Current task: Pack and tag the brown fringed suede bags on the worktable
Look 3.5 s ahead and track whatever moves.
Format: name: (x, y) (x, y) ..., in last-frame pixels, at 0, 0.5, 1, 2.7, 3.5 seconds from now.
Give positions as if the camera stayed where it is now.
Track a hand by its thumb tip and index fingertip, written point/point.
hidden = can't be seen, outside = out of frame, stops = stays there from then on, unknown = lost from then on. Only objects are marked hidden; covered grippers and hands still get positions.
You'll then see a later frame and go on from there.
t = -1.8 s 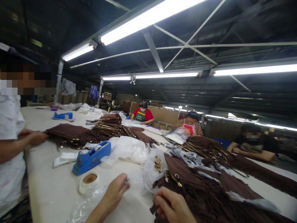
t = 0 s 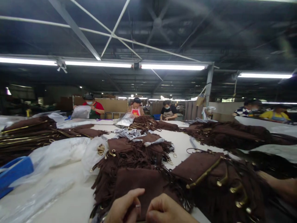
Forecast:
brown fringed suede bag: (142, 187) (142, 187) (148, 191) (143, 187) (147, 187)
right hand: (152, 222)/outside outside (175, 221)/outside (133, 190)/(135, 203) (128, 186)/(132, 200)

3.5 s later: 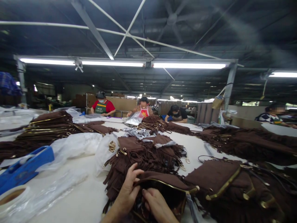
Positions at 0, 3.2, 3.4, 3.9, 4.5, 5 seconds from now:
brown fringed suede bag: (160, 191) (163, 192) (171, 194) (171, 192) (171, 198) (172, 202)
hang tag with string loop: hidden (154, 195) (157, 188) (157, 193) (158, 186) (161, 194)
left hand: (138, 188)/(143, 175) (140, 176)/(143, 173) (149, 187)/(151, 179) (155, 192)/(161, 191) (158, 178)/(156, 182) (155, 176)/(153, 182)
right hand: (140, 187)/(144, 201) (153, 201)/(157, 207) (155, 196)/(160, 204) (158, 193)/(160, 201) (160, 206)/(160, 201) (167, 212)/(165, 205)

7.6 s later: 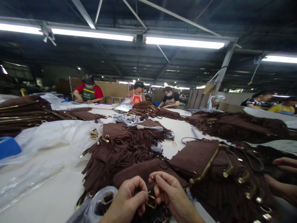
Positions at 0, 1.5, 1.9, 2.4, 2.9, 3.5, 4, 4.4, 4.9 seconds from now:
left hand: (149, 194)/(145, 196) (149, 194)/(144, 197) (145, 190)/(143, 197) (143, 191)/(143, 198) (142, 187)/(142, 197) (143, 187)/(143, 197) (142, 190)/(144, 199) (142, 192)/(145, 202) (141, 195)/(145, 193)
right hand: (156, 177)/(150, 178) (148, 187)/(148, 194) (148, 186)/(149, 193) (147, 187)/(150, 198) (147, 186)/(150, 198) (149, 187)/(151, 199) (149, 191)/(149, 202) (151, 192)/(151, 203) (151, 189)/(153, 203)

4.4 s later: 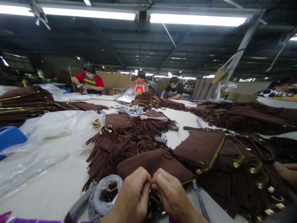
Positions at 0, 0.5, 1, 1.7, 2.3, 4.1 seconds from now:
brown fringed suede bag: (153, 170) (154, 173) (157, 179) (150, 172) (152, 183) (164, 202)
coiled strap wrapped in plastic: (107, 193) (107, 193) (107, 193) (107, 193) (107, 193) (107, 211)
left hand: (147, 182)/(150, 192) (145, 185)/(150, 183) (132, 176)/(135, 187) (125, 199)/(139, 196) outside outside
right hand: (156, 182)/(156, 193) (156, 180)/(159, 193) outside outside/(130, 213) (203, 193)/(197, 194) (144, 204)/(124, 180)

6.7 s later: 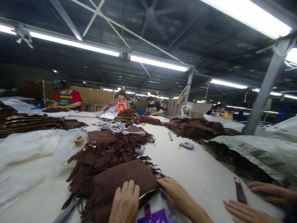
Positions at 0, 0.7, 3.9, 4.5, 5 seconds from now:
brown fringed suede bag: (124, 185) (121, 195) (101, 174) (101, 174) (132, 193)
hang tag with string loop: hidden hidden (80, 153) outside (124, 222)
left hand: (131, 202)/(136, 192) (162, 213)/(157, 207) (88, 137)/(86, 140) (94, 198)/(95, 199) outside

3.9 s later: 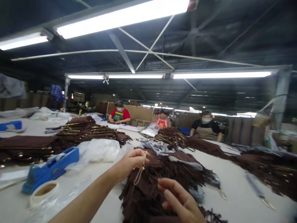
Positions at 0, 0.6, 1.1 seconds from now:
brown fringed suede bag: (162, 218) (162, 218) outside
hang tag with string loop: (139, 175) outside outside
left hand: (146, 160)/(143, 161) outside outside

